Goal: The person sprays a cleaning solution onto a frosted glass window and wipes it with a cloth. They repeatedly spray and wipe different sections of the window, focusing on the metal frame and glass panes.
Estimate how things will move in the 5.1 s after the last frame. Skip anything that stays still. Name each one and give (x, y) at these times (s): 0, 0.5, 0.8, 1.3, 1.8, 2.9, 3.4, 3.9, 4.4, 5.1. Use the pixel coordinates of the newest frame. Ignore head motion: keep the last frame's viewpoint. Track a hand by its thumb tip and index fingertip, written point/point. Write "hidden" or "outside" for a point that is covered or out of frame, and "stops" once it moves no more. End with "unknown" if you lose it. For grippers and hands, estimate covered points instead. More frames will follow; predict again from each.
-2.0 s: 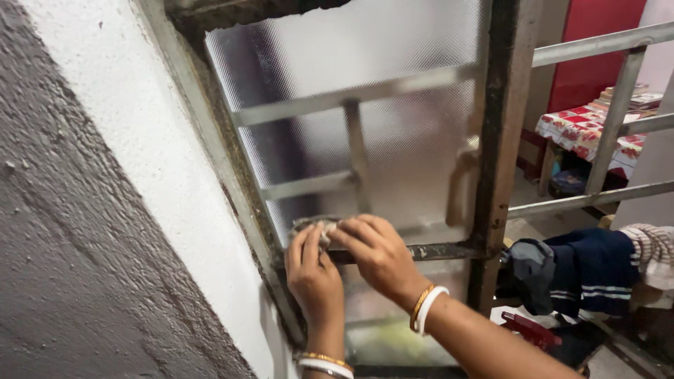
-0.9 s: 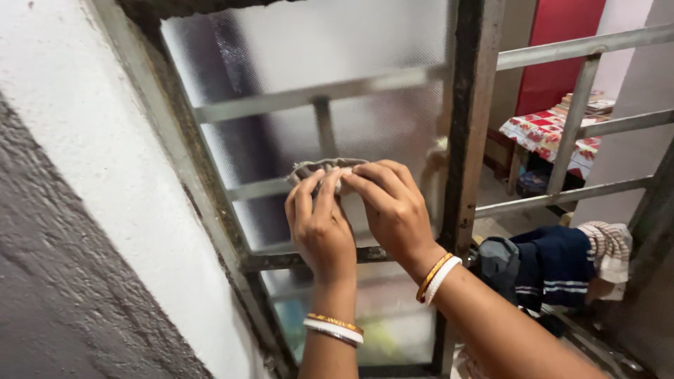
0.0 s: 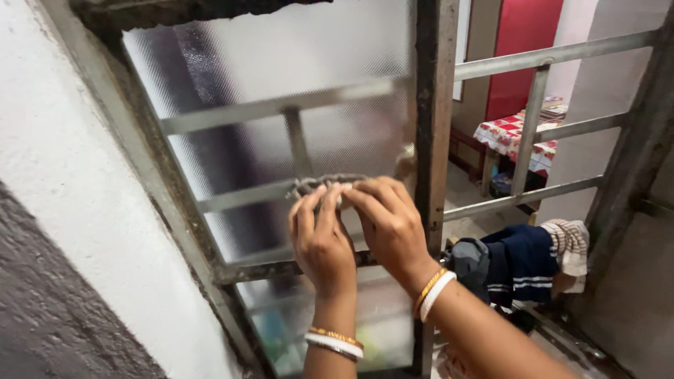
grey wiping cloth: (327, 187) (355, 208) (354, 171) (374, 225) (376, 199) (407, 192) (416, 107) (426, 182) (416, 159) (390, 142)
left hand: (335, 206)/(336, 187) (358, 223)/(360, 205) (365, 183)/(366, 168) (378, 238)/(382, 220) (382, 217)/(386, 197) (425, 225)/(426, 197) (425, 135)/(423, 98) (431, 214)/(437, 187) (426, 190)/(430, 163) (400, 164)/(387, 136)
right hand: (357, 205)/(349, 189) (380, 218)/(373, 207) (387, 185)/(380, 171) (399, 236)/(390, 223) (407, 216)/(400, 199) (415, 270)/(424, 230) (456, 245)/(468, 197) (451, 244)/(459, 201) (448, 244)/(458, 200) (445, 248)/(455, 201)

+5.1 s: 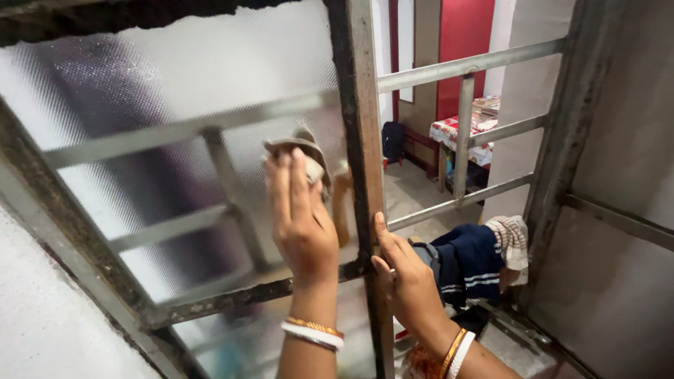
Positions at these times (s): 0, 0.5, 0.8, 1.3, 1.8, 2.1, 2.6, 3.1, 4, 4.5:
grey wiping cloth: (302, 161) (298, 231) (272, 242) (336, 239) (255, 248) (310, 249) (259, 258) (298, 252) (265, 263) (289, 211)
left hand: (316, 182)/(298, 154) (305, 249)/(296, 228) (290, 253)/(268, 239) (348, 261)/(334, 237) (281, 299)/(246, 273) (284, 304)/(246, 281) (285, 299)/(246, 279) (283, 300)/(244, 279) stops
right hand: (376, 261)/(379, 213) (377, 260)/(381, 214) (373, 263)/(379, 215) (346, 267)/(342, 240) (262, 284)/(241, 256) (322, 276)/(294, 258) (266, 291)/(246, 275) (303, 282)/(281, 268) (270, 295)/(249, 279) (300, 234)/(281, 219)

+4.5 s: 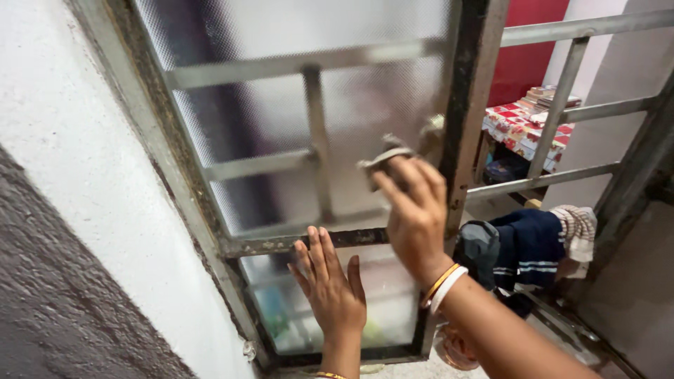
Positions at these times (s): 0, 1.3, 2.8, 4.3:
grey wiping cloth: (388, 164) (416, 128) (407, 77) (379, 52)
left hand: (356, 256)/(320, 231) (355, 230)/(306, 205) (374, 221)/(296, 192) (374, 222)/(297, 194)
right hand: (395, 190)/(379, 172) (422, 162)/(411, 130) (418, 122)/(401, 81) (390, 83)/(373, 51)

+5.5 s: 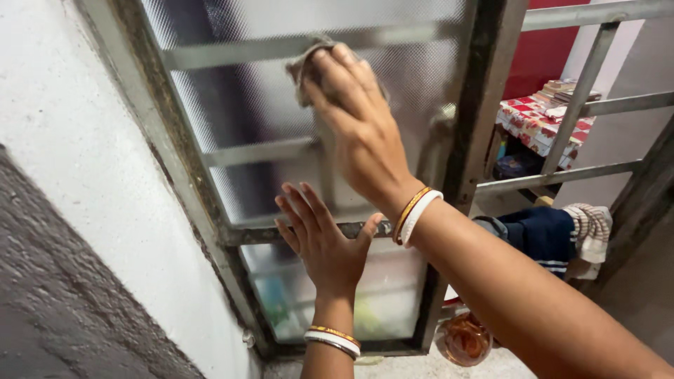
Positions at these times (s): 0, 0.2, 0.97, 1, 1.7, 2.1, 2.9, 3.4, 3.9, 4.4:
grey wiping cloth: (319, 72) (342, 48) (337, 45) (347, 47) (307, 120) (386, 113) (368, 78) (388, 159) (418, 136) (416, 151)
left hand: (381, 216)/(301, 184) (382, 218)/(302, 184) (382, 219)/(303, 187) (382, 220)/(303, 187) (376, 220)/(304, 186) (384, 218)/(304, 187) (376, 154)/(361, 112) (399, 180)/(391, 163) (419, 144)/(419, 127) (396, 167)/(409, 153)
right hand: (333, 107)/(309, 75) (361, 87)/(335, 53) (346, 90)/(323, 51) (357, 87)/(335, 48) (326, 160)/(301, 127) (388, 153)/(373, 119) (397, 121)/(369, 93) (409, 193)/(390, 174) (439, 162)/(431, 135) (446, 174)/(431, 153)

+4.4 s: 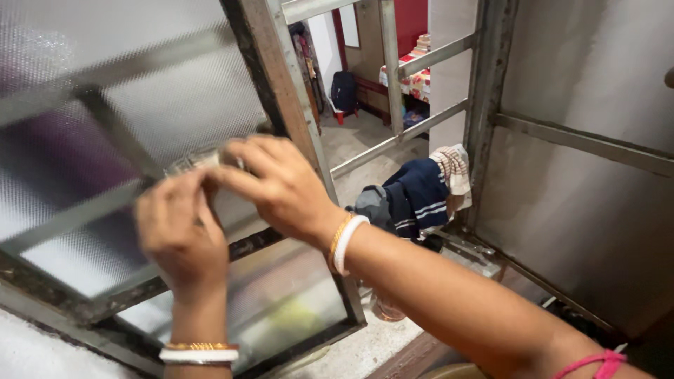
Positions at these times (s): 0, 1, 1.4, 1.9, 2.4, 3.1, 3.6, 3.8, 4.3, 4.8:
grey wiping cloth: (205, 168) (265, 200) (258, 207) (271, 202) (171, 257) (179, 255) (210, 241) (167, 259) (170, 265) (112, 294)
left hand: (199, 189)/(202, 172) (296, 211)/(272, 193) (276, 224)/(271, 204) (293, 210)/(278, 196) (191, 252)/(161, 250) (196, 251)/(166, 249) (231, 241)/(204, 237) (185, 254)/(155, 252) (188, 259)/(158, 261) (132, 283)/(98, 285)
right hand: (244, 182)/(216, 168) (322, 218)/(309, 196) (320, 210)/(325, 179) (315, 212)/(319, 183) stops

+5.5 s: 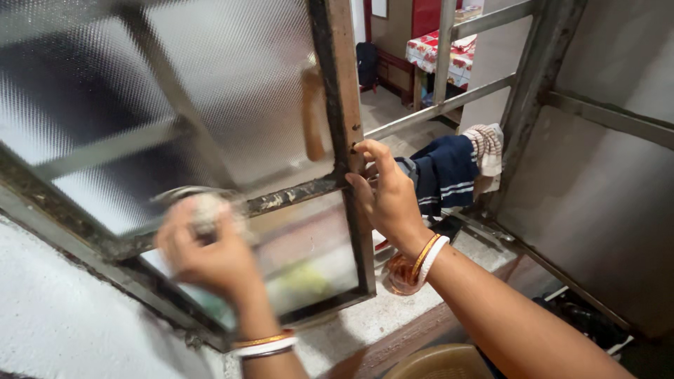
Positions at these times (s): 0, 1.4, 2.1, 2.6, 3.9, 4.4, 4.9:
grey wiping cloth: (206, 213) (285, 146) (281, 51) (323, 156) outside hidden hidden
left hand: (218, 213)/(190, 205) (298, 168)/(298, 144) (297, 84)/(295, 43) (325, 186)/(339, 156) (492, 204)/(433, 183) unknown
right hand: (351, 177)/(361, 144) (351, 177)/(362, 145) (354, 182)/(364, 147) (404, 206)/(405, 189) outside unknown

